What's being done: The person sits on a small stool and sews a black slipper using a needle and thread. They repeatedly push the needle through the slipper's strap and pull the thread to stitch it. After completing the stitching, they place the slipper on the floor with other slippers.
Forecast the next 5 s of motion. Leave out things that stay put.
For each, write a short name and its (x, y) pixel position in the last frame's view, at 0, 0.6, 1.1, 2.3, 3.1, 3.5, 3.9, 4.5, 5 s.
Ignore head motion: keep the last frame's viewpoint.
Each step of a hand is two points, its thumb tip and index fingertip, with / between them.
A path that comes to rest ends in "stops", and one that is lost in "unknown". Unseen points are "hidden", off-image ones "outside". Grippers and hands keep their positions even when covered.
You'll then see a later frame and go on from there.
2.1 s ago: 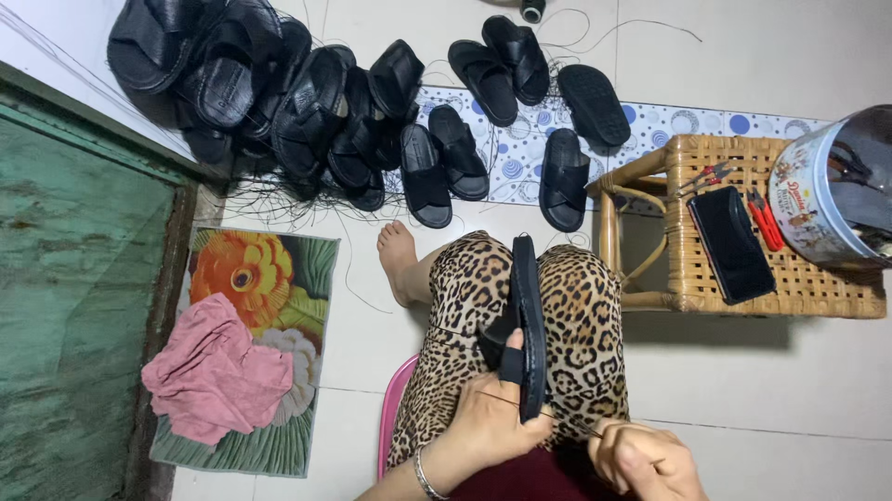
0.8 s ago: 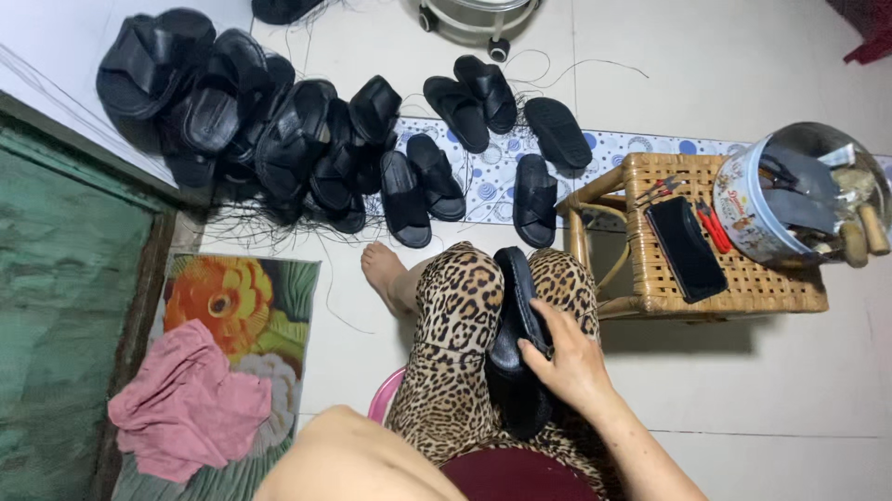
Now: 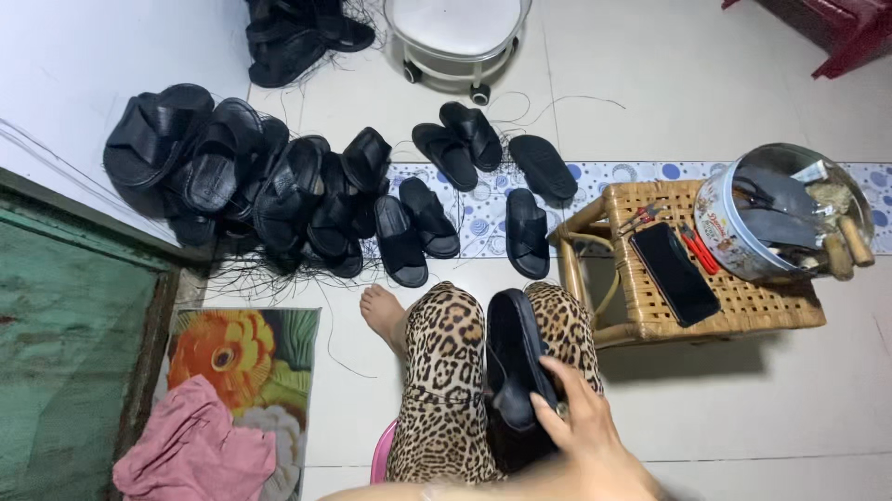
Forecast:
black slipper: (519, 376) (517, 372) (525, 388) (507, 368) (508, 363) (504, 363) (511, 362) stops
sewing awl needle: hidden hidden hidden (533, 353) (528, 343) (516, 343) (516, 333) (522, 341) (575, 343)
black sewing thread: hidden hidden hidden hidden hidden hidden hidden (510, 353) (537, 344)
left hand: outside/(654, 481) (514, 296)/(495, 302) (494, 353)/(480, 366) (523, 377)/(501, 304) (526, 368)/(501, 304) (527, 365)/(501, 301) (502, 348)/(491, 348) (501, 346)/(503, 325) (495, 338)/(495, 310)
right hand: (538, 401)/(545, 361) (545, 416)/(553, 361) (519, 342)/(515, 289) (560, 376)/(530, 348) (552, 355)/(530, 342) (535, 350)/(543, 341) (534, 345)/(550, 334) (547, 354)/(531, 329) (553, 353)/(548, 359)

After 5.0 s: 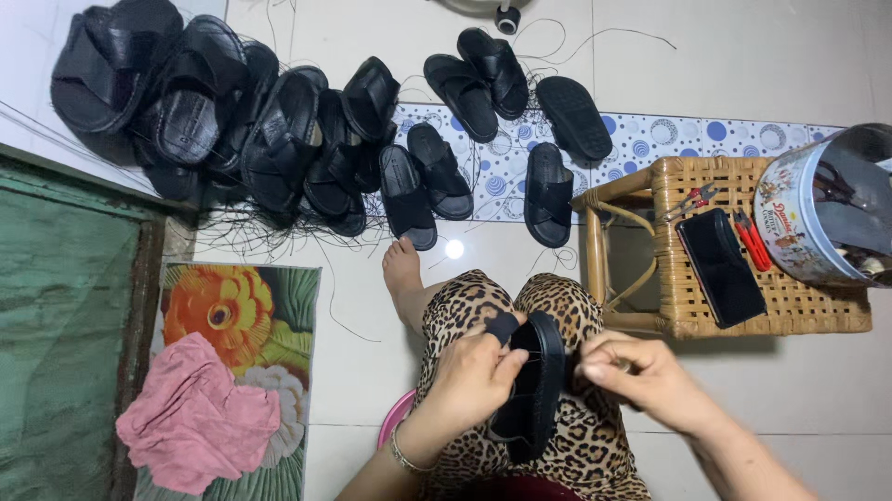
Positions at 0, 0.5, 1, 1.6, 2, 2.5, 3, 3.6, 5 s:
black slipper: (535, 383) (527, 386) (527, 386) (527, 386) (537, 398) (524, 376) (526, 353) (532, 350) (537, 344)
sewing awl needle: (613, 365) hidden hidden hidden hidden hidden hidden (577, 368) (557, 353)
black sewing thread: (569, 362) (524, 366) (607, 327) (480, 342) (479, 356) (477, 372) (476, 387) hidden hidden
left hand: (522, 353)/(521, 317) (522, 347)/(525, 328) (504, 385)/(513, 374) (408, 275)/(420, 294) (564, 368)/(555, 343) (390, 330)/(376, 310) (425, 382)/(408, 401) (543, 394)/(520, 316) (551, 379)/(538, 297)
right hand: (586, 374)/(579, 378) (532, 371)/(522, 361) (691, 290)/(700, 266) (576, 335)/(567, 368) (551, 348)/(542, 360) (539, 359)/(541, 301) (546, 360)/(561, 315) (602, 400)/(573, 356) (581, 366)/(578, 363)

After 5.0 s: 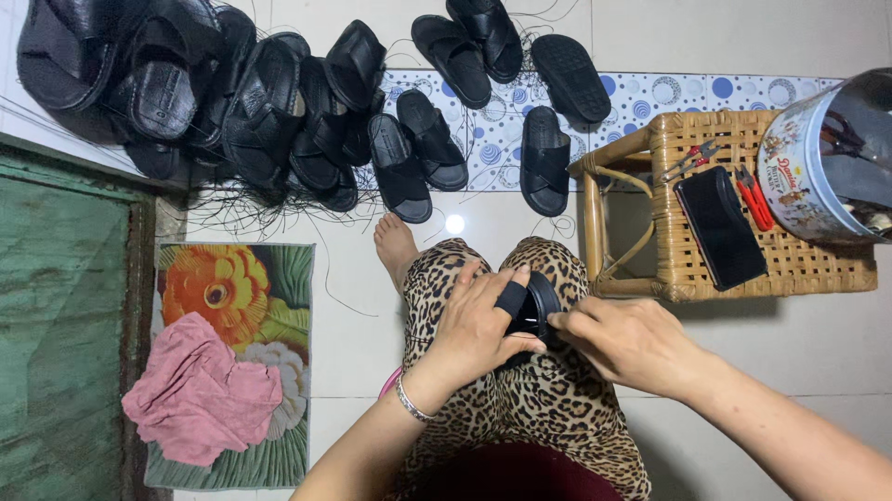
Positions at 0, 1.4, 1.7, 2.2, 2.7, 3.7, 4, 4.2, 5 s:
sewing awl needle: (549, 323) (571, 339) (576, 332) (543, 332) (547, 331) hidden hidden hidden (600, 363)
black sewing thread: hidden hidden hidden hidden hidden (560, 355) (525, 361) (561, 330) (553, 349)
left hand: (543, 349)/(528, 266) (516, 329)/(513, 295) (523, 340)/(511, 301) (524, 336)/(495, 293) (540, 351)/(543, 294) (515, 321)/(485, 346) (525, 344)/(521, 358) (453, 314)/(465, 337) (518, 338)/(479, 355)
right hand: (573, 336)/(570, 332) (605, 360)/(573, 328) (597, 355)/(559, 328) (584, 350)/(556, 321) (584, 352)/(564, 331) (582, 367)/(595, 397) (526, 361)/(524, 349) (643, 317)/(642, 316) (572, 358)/(557, 359)

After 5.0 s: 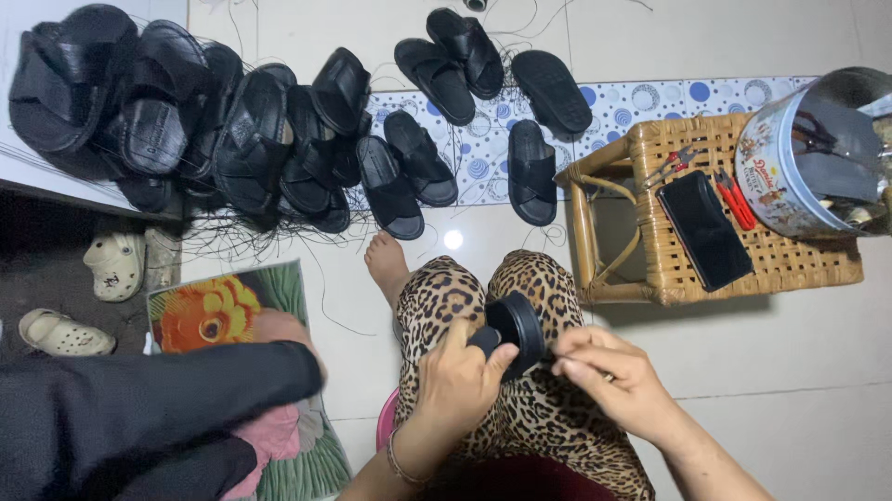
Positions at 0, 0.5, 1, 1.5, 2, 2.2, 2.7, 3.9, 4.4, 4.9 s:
sewing awl needle: (592, 370) (576, 357) (561, 346) (553, 347) (529, 334) (531, 341) (535, 343) (796, 257) (566, 353) (608, 288)
black sewing thread: (546, 359) (457, 349) (398, 342) hidden hidden hidden hidden (630, 304) (507, 365) (473, 339)
left hand: (510, 351)/(475, 370) (501, 337)/(512, 315) (312, 326)/(300, 335) (539, 361)/(513, 296) (539, 357)/(511, 292) (522, 365)/(505, 334) (519, 351)/(526, 333) (495, 367)/(465, 389) (467, 305)/(486, 308) (410, 286)/(431, 289)
right hand: (564, 368)/(550, 369) (582, 306)/(565, 337) (593, 375)/(556, 331) (598, 370)/(554, 338) (566, 351)/(568, 340) (553, 355)/(563, 340) (568, 359)/(553, 339) (797, 233)/(775, 239) (568, 367)/(569, 371) (587, 278)/(588, 320)

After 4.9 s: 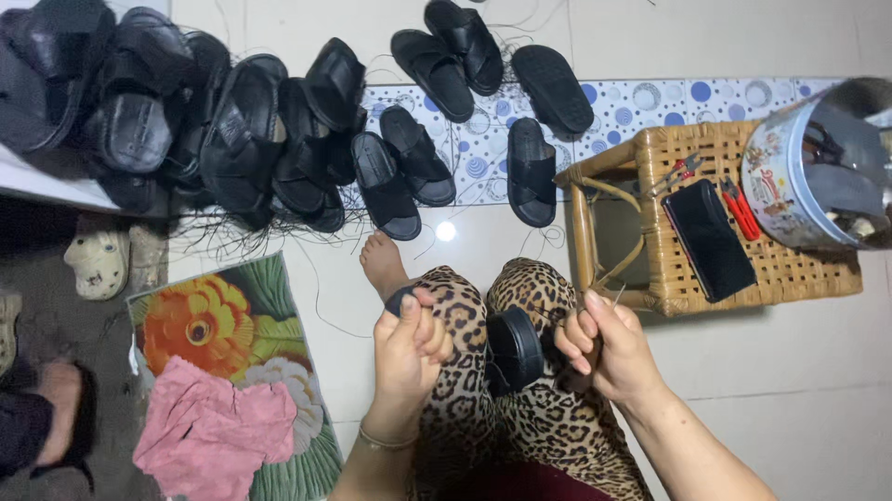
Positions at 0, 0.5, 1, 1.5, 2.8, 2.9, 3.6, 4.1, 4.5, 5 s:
sewing awl needle: (613, 303) (603, 319) (558, 354) (550, 345) (641, 347) (620, 351) hidden hidden (616, 371) hidden
black sewing thread: (474, 354) (379, 339) hidden hidden hidden (566, 351) (521, 366) (571, 329) (556, 376) (471, 356)
left hand: (409, 297)/(431, 300) (317, 317)/(323, 341) (496, 343)/(479, 312) (545, 370)/(518, 311) (501, 345)/(504, 302) (523, 354)/(517, 304) (512, 349)/(516, 325) (502, 386)/(521, 386) (375, 311)/(403, 314) (410, 314)/(438, 324)
right hand: (592, 292)/(591, 335) (614, 343)/(587, 286) (601, 370)/(548, 344) (573, 355)/(573, 348) (614, 365)/(588, 328) (588, 361)/(573, 344) (534, 374)/(525, 360) (635, 281)/(635, 252) (580, 378)/(574, 391) (583, 276)/(570, 305)

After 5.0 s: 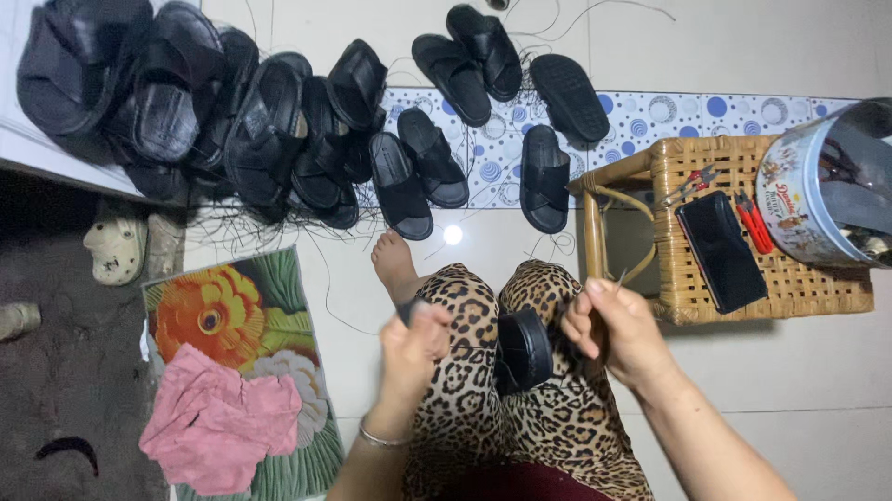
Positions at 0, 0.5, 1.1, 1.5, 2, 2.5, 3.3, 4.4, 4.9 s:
black slipper: (521, 351) (523, 363) (513, 362) (527, 356) (531, 369) (534, 387) (550, 366) (549, 365) (548, 372)
sewing awl needle: hidden hidden (592, 369) (590, 373) (586, 377) (583, 382) (595, 384) (563, 386) (639, 393)
black sewing thread: (481, 355) (458, 350) (478, 364) (493, 376) hidden hidden hidden hidden (551, 388)
left hand: (423, 310)/(450, 322) (345, 334)/(359, 358) (539, 403)/(517, 346) (436, 382)/(410, 408) (375, 346)/(356, 362) (535, 414)/(511, 359) (567, 406)/(539, 334) (549, 405)/(537, 417) (539, 388)/(496, 405)
right hand: (595, 281)/(581, 309) (533, 366)/(529, 306) (566, 353)/(572, 311) (547, 355)/(547, 305) (553, 366)/(557, 323) (613, 413)/(581, 372) (648, 409)/(576, 378) (586, 402)/(581, 381) (617, 399)/(597, 392)

